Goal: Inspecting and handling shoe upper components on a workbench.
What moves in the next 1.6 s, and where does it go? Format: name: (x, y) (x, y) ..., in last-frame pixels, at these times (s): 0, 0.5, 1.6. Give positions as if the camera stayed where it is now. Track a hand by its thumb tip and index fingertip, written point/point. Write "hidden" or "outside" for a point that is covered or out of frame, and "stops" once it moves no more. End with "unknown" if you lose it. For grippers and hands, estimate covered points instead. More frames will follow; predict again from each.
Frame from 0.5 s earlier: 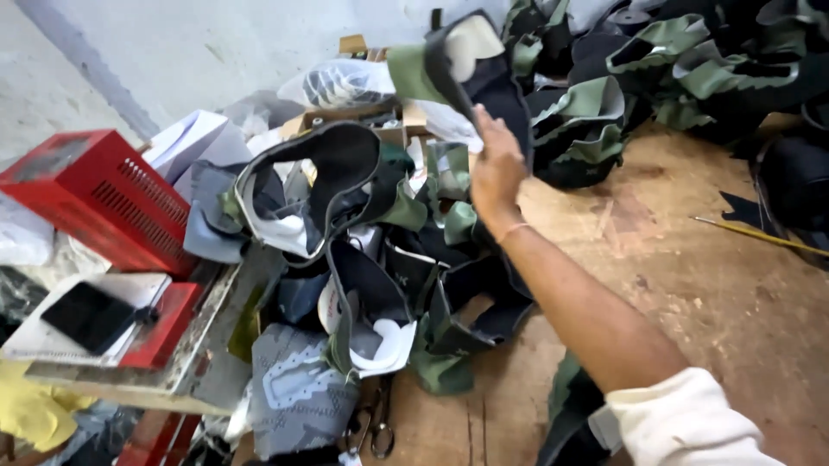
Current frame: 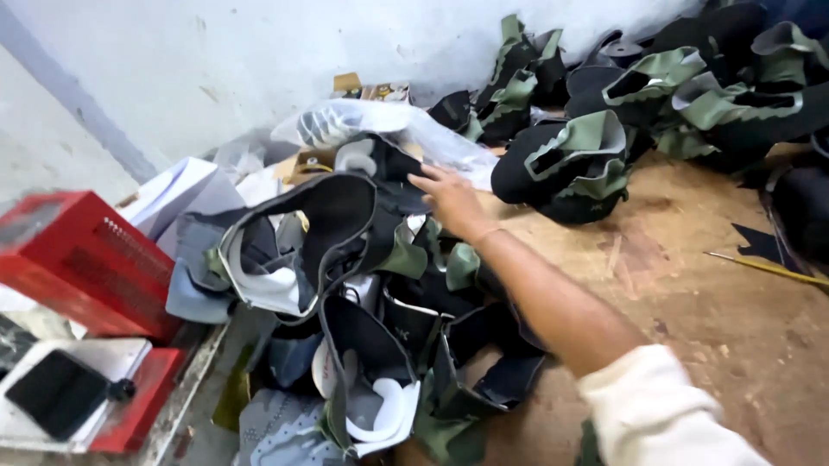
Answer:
black and green shoe upper: (589, 447) outside outside
right hand: (429, 203)/(411, 176) outside/(633, 460) outside

